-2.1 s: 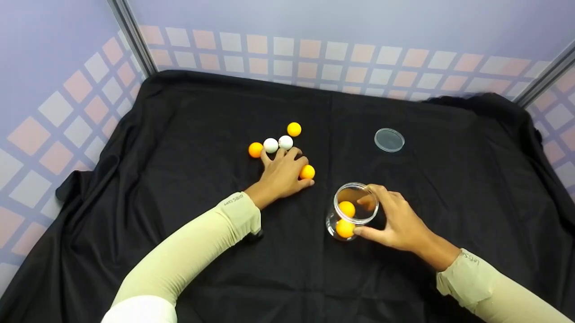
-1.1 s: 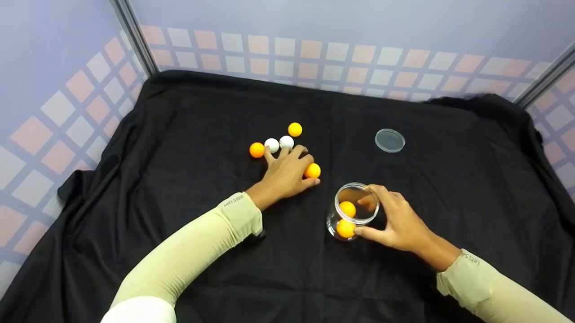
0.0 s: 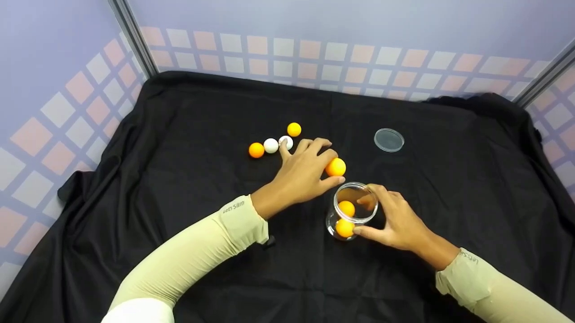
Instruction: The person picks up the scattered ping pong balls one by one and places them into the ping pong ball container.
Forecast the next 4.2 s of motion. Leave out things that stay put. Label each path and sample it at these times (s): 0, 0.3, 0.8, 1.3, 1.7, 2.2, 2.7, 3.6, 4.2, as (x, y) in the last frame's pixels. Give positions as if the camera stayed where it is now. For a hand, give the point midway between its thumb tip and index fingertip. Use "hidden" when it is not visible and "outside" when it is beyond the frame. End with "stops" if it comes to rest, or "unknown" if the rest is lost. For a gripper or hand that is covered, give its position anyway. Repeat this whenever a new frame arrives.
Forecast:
orange ping pong ball: (336, 167) (340, 169) (345, 174) (351, 179) (354, 189) (356, 192) (362, 197) (363, 198) hidden
left hand: (336, 166) (339, 166) (344, 171) (351, 178) (353, 188) (356, 191) (362, 197) stops

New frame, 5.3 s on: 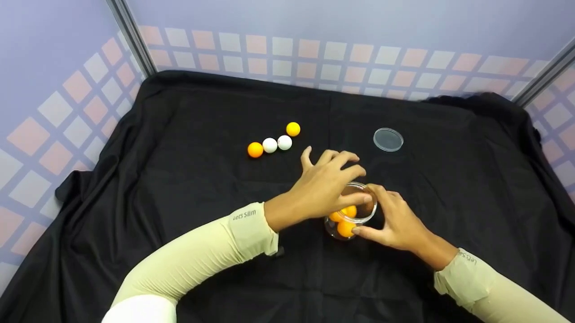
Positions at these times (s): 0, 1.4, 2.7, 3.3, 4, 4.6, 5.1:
yellow-orange ping pong ball: (293, 129) hidden (295, 127) (297, 127) (313, 124) (333, 139) (341, 151)
left hand: (363, 183) (315, 114) (292, 124) (295, 122) (312, 120) (334, 135) (342, 149)

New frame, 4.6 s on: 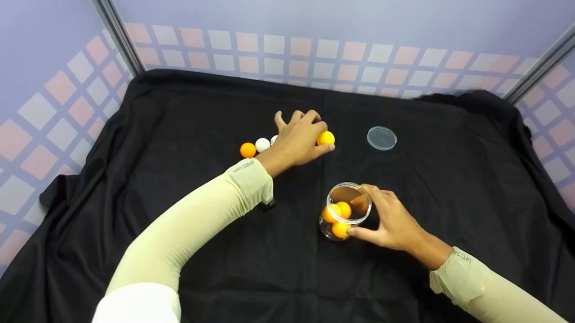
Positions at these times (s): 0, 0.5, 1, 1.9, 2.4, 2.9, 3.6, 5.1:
yellow-orange ping pong ball: (326, 139) (334, 151) (339, 167) (354, 191) (358, 197) (358, 197) (352, 213) (352, 213)
left hand: (327, 135) (336, 150) (340, 165) (355, 190) (358, 196) (358, 195) (356, 192) (271, 139)

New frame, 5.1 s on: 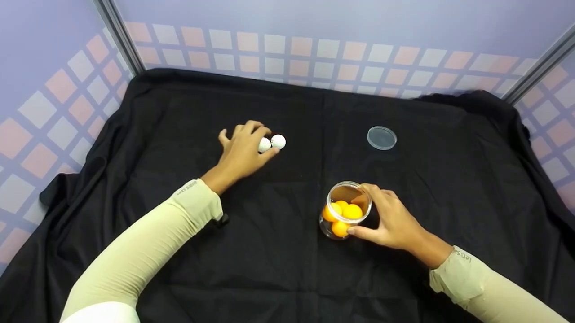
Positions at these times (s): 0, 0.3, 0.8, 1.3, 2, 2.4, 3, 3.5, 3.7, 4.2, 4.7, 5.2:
orange ping pong ball: (249, 149) (249, 149) (248, 148) (248, 148) (249, 145) (258, 143) (287, 149) (313, 159) (322, 164) (343, 183) (356, 195) hidden
left hand: (272, 138) (258, 138) (247, 142) (248, 146) (249, 143) (259, 142) (287, 148) (312, 156) (322, 162) (341, 180) (352, 192) unknown

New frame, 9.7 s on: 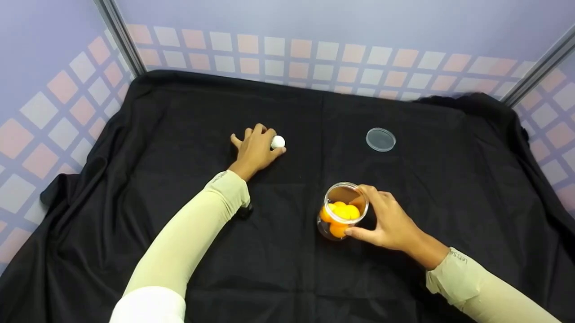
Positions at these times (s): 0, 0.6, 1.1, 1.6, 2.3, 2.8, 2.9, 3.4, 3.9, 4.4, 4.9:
white ping pong ball: (278, 142) (280, 142) (289, 142) (305, 148) (333, 157) (338, 167) (340, 170) (349, 184) (341, 197) stops
left hand: (278, 140) (281, 139) (290, 140) (306, 146) (333, 155) (338, 165) (339, 168) (349, 183) (350, 183) (347, 179) (332, 159)

